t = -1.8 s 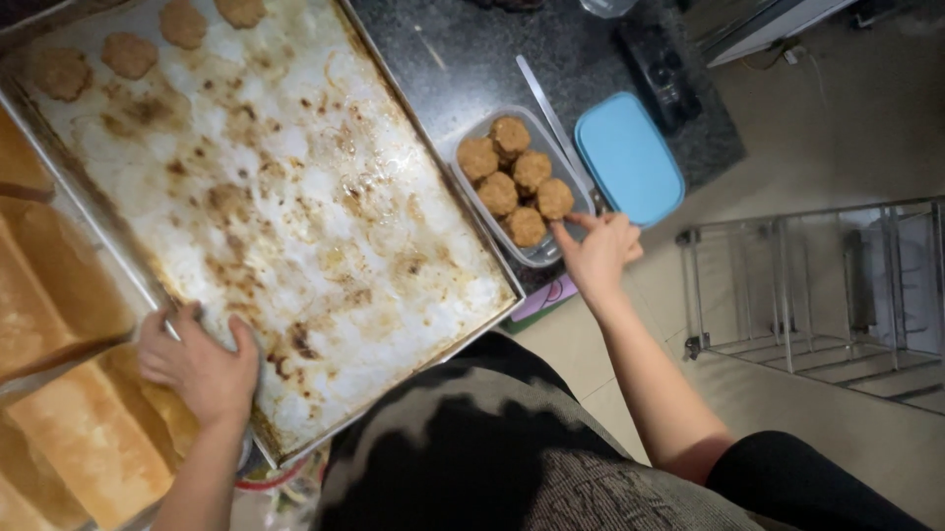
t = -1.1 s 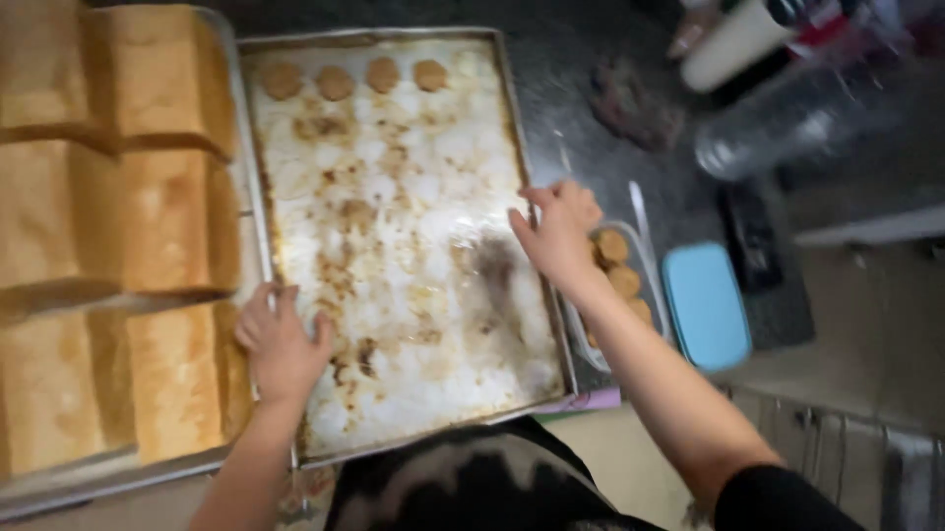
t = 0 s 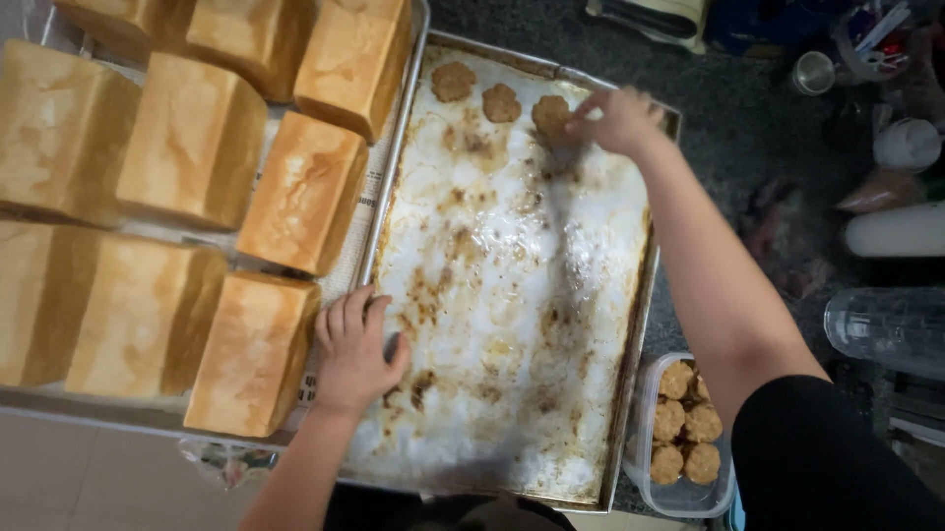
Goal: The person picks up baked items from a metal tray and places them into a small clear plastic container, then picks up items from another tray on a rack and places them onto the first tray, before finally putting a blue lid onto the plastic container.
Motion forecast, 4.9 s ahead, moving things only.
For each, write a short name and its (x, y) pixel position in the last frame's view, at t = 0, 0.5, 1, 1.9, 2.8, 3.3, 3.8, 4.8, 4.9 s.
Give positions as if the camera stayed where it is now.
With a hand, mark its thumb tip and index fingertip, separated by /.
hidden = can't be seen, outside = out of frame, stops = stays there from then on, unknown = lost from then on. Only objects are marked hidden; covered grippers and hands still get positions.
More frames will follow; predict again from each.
flower-shaped cookie: (576, 124) (559, 108) (545, 122) (717, 406) (679, 433) (673, 435) (673, 435) hidden hidden
flower-shaped cookie: (551, 115) (550, 111) (539, 126) (715, 412) (676, 435) (668, 437) (668, 437) hidden hidden
left hand: (402, 336)/(383, 298) (403, 334)/(384, 296) (402, 334)/(383, 296) (388, 326)/(367, 294) (381, 327)/(362, 304) stops
right hand: (566, 134)/(577, 122) (557, 106)/(569, 91) (542, 141)/(562, 117) (721, 426)/(740, 407) (700, 449)/(697, 430) (700, 455)/(685, 433) (695, 442)/(703, 439) (664, 427)/(753, 398) (663, 428)/(754, 397)

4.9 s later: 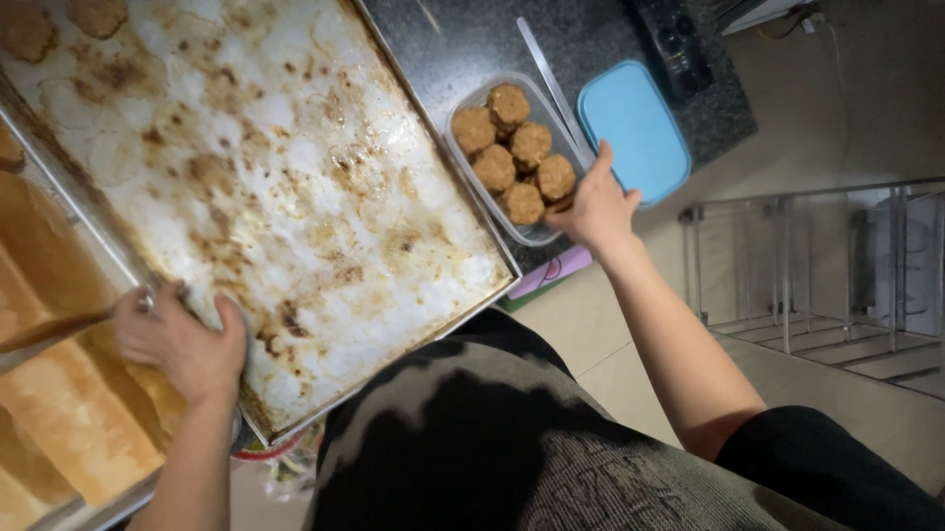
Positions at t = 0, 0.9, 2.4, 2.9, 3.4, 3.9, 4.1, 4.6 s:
flower-shaped cookie: (97, 13) (97, 13) outside outside outside (6, 13) (10, 18) (325, 129)
flower-shaped cookie: (24, 30) (24, 30) (24, 30) outside outside outside (5, 28) (317, 132)
left hand: (219, 305)/(186, 298) (206, 300)/(159, 287) (185, 294)/(139, 269) (188, 296)/(139, 270) (186, 295)/(136, 270) (184, 294)/(136, 268) (184, 292)/(135, 267) (182, 292)/(125, 270)
right hand: (548, 222)/(609, 139) (506, 154)/(565, 54) outside outside outside (80, 33)/outside (73, 35)/outside (365, 151)/(377, 118)

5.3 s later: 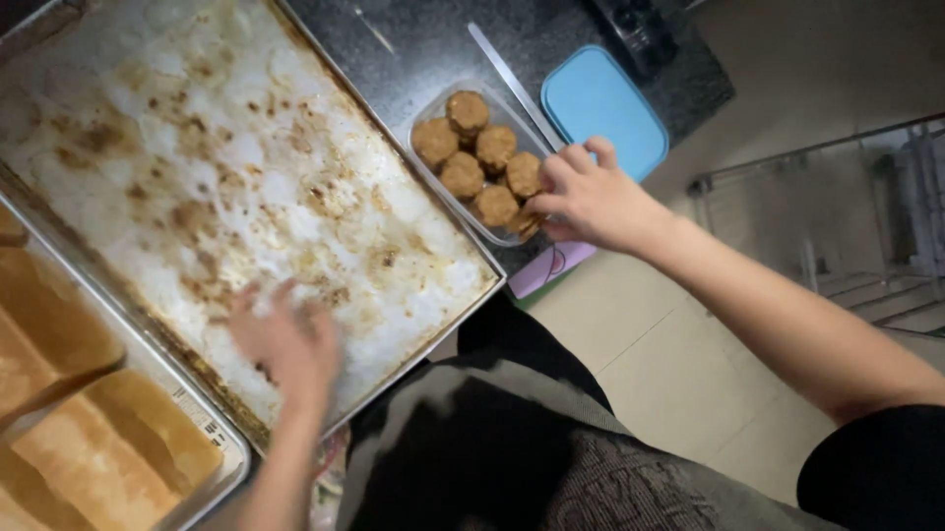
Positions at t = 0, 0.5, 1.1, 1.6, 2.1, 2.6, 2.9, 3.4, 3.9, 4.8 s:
flower-shaped cookie: (527, 221) (525, 219) (526, 227) (520, 228) (521, 219) (511, 217) (520, 201) (557, 164) (557, 164) hidden
flower-shaped cookie: (523, 226) (520, 224) (521, 233) (513, 233) (514, 226) (505, 223) (525, 200) (525, 200) (525, 200) hidden
left hand: (318, 308)/(296, 284) (492, 240)/(491, 217) (489, 241)/(496, 207) (487, 240)/(494, 208) (486, 240)/(494, 205) (491, 242)/(504, 209) (489, 240)/(502, 208) (476, 210)/(477, 165) (412, 173)/(378, 127) (585, 220)/(591, 173)
right hand: (551, 227)/(534, 209) (546, 223)/(534, 208) (543, 232)/(537, 218) (534, 236)/(535, 224) (537, 226)/(540, 213) (522, 210)/(526, 203) (539, 193)/(540, 177) (596, 89)/(606, 63) outside (722, 213)/(738, 195)

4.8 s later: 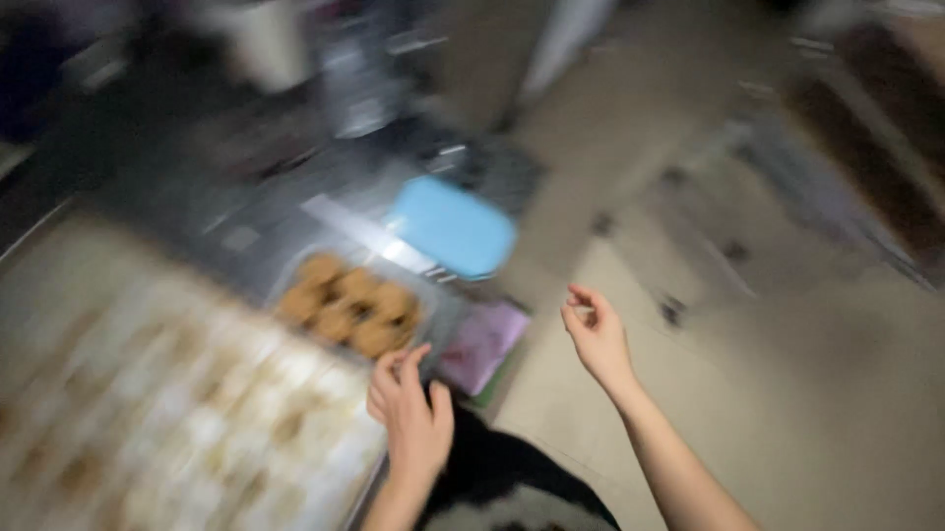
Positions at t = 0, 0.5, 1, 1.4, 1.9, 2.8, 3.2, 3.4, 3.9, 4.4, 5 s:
metal baking tray full of cookies: hidden outside outside outside outside outside outside outside outside (904, 436) (566, 432)
left hand: (437, 386)/(422, 349) (701, 472)/(712, 430) (852, 441)/(872, 405) (905, 357)/(929, 330) outside outside/(925, 272) outside outside outside outside/(770, 520) outside
right hand: (565, 312)/(571, 289) (806, 444)/(817, 430) outside outside outside outside outside outside outside outside/(923, 349) (719, 399)/(656, 371)

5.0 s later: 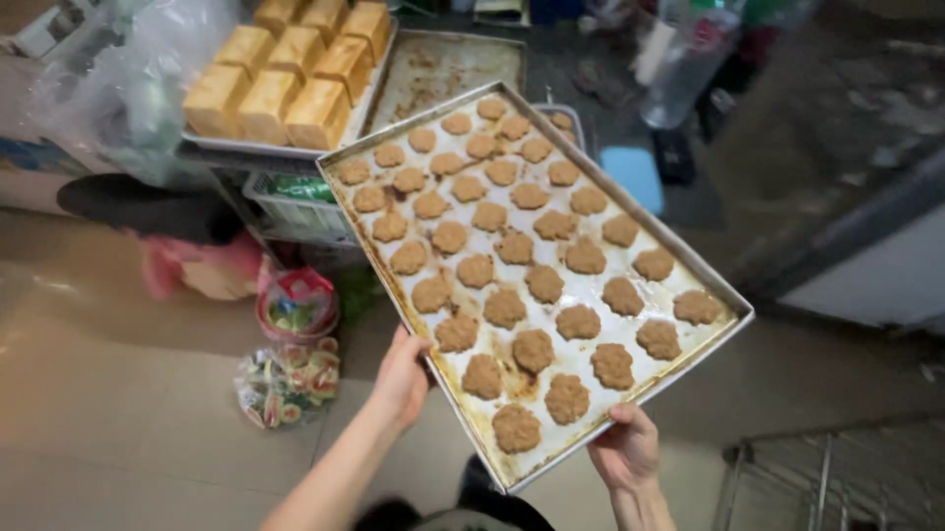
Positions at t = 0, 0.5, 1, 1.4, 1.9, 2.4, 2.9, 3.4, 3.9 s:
metal baking tray full of cookies: (524, 273) (510, 194) (477, 121) (497, 125) (501, 129) (494, 128) (479, 134) (477, 153) (478, 154)
left hand: (427, 334)/(433, 308) (417, 227)/(421, 199) (389, 109)/(407, 93) (409, 117)/(427, 105) (420, 122)/(434, 129) (413, 120)/(423, 117) (411, 137)/(421, 131) (405, 150)/(415, 144) (408, 159)/(417, 153)
right hand: (612, 413)/(602, 366) (564, 300)/(564, 276) (457, 199)/(469, 187) (451, 186)/(464, 179) (460, 186)/(470, 182) (448, 174)/(452, 170) (454, 201)/(454, 198) (454, 252)/(459, 259) (477, 259)/(478, 262)

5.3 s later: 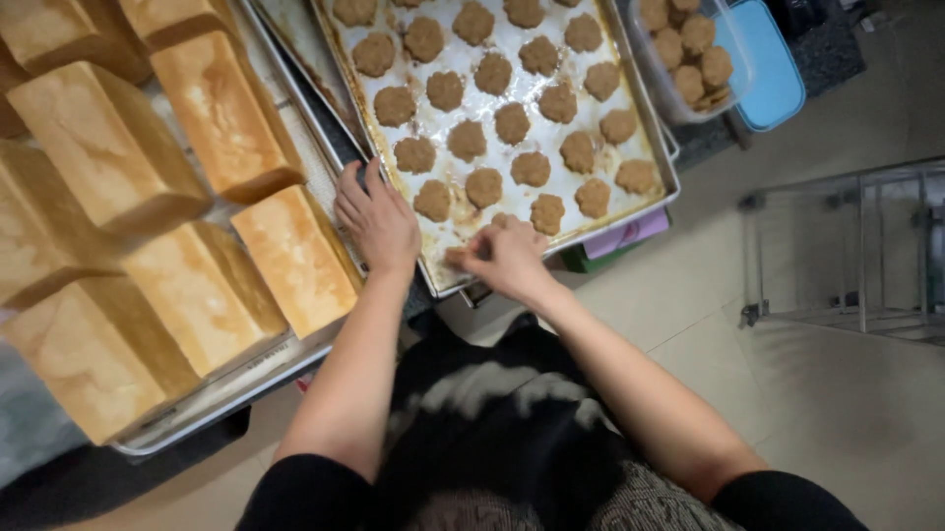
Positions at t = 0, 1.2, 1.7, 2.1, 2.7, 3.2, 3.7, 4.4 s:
flower-shaped cookie: (459, 260) (500, 236) (646, 48) (666, 2) (649, 12) outside stops
flower-shaped cookie: hidden (534, 215) (726, 3) outside outside hidden hidden hidden
flower-shaped cookie: (577, 152) (577, 152) (577, 152) (577, 152) (577, 152) (577, 152) (569, 146) (699, 37)
left hand: (391, 187)/(373, 159) (377, 194)/(354, 173) (369, 201)/(343, 187) (363, 202)/(342, 188) (364, 198)/(342, 183) (362, 194)/(339, 181) (362, 195)/(337, 182) (357, 201)/(335, 185)
right hand: (461, 260)/(477, 252) (499, 260)/(505, 238) (638, 78)/(638, 66) (668, 5)/(676, 8) (642, 19)/(658, 8) (632, 58)/(640, 48) (555, 170)/(568, 135) (681, 57)/(678, 62)

